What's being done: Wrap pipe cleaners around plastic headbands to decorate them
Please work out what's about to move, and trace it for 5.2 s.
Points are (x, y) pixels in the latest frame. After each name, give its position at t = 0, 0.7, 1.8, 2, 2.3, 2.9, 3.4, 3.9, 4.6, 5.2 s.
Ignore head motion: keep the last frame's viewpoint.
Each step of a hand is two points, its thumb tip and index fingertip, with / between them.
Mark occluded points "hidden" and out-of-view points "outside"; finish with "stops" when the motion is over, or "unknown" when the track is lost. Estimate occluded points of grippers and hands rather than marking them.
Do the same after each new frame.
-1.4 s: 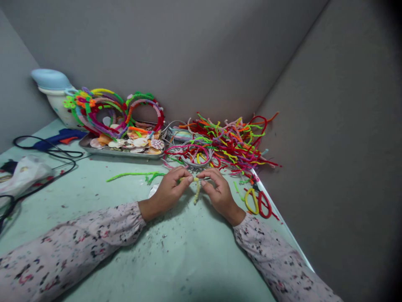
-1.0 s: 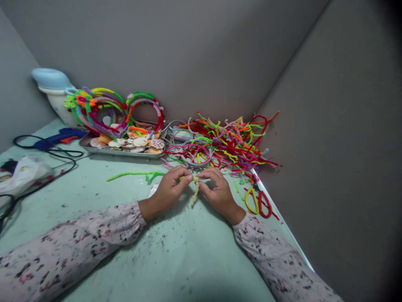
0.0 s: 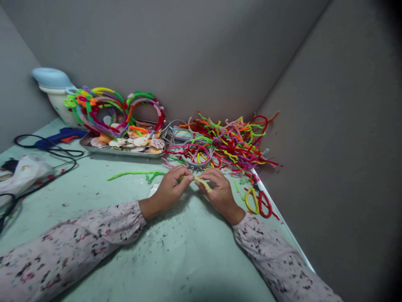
right hand: (198, 182)/(197, 180) (198, 181)/(200, 182) (201, 178)/(204, 186) (201, 178)/(203, 185) (202, 178)/(204, 186) (201, 179)/(201, 184) (199, 181)/(200, 180) (198, 181)/(198, 178) (198, 181)/(198, 180) (199, 181)/(199, 182)

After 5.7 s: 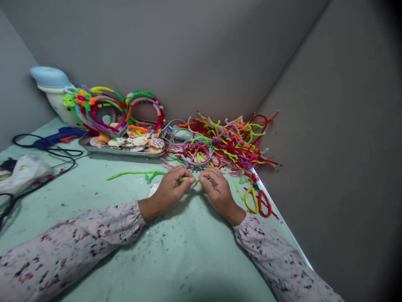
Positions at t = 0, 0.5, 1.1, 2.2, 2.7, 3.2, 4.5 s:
yellow pipe cleaner wound on a thin headband: (196, 180) (197, 180) (198, 182) (195, 170) (197, 173) (194, 172) (198, 179)
left hand: (194, 178)/(192, 183) (194, 178)/(192, 183) (194, 179)/(193, 184) (188, 167)/(189, 172) (194, 172)/(195, 175) (191, 170)/(193, 174) (194, 175)/(192, 180)
right hand: (202, 178)/(200, 182) (201, 177)/(200, 183) (203, 177)/(201, 186) (212, 170)/(214, 161) (211, 170)/(212, 160) (208, 171)/(211, 157) (203, 178)/(200, 171)

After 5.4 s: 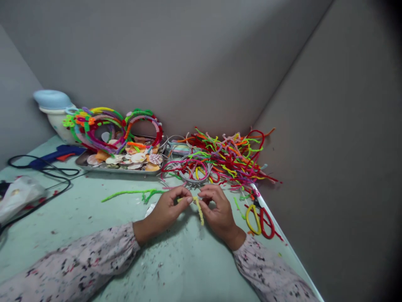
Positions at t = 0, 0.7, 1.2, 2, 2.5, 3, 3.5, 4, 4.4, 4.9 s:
right hand: (201, 200)/(200, 196) (199, 201)/(199, 200) (197, 202)/(200, 202) (197, 203)/(200, 202) (198, 202)/(202, 204) (198, 201)/(201, 203) (200, 199)/(202, 206) (201, 200)/(201, 203) (202, 198)/(201, 206) (200, 202)/(201, 198)

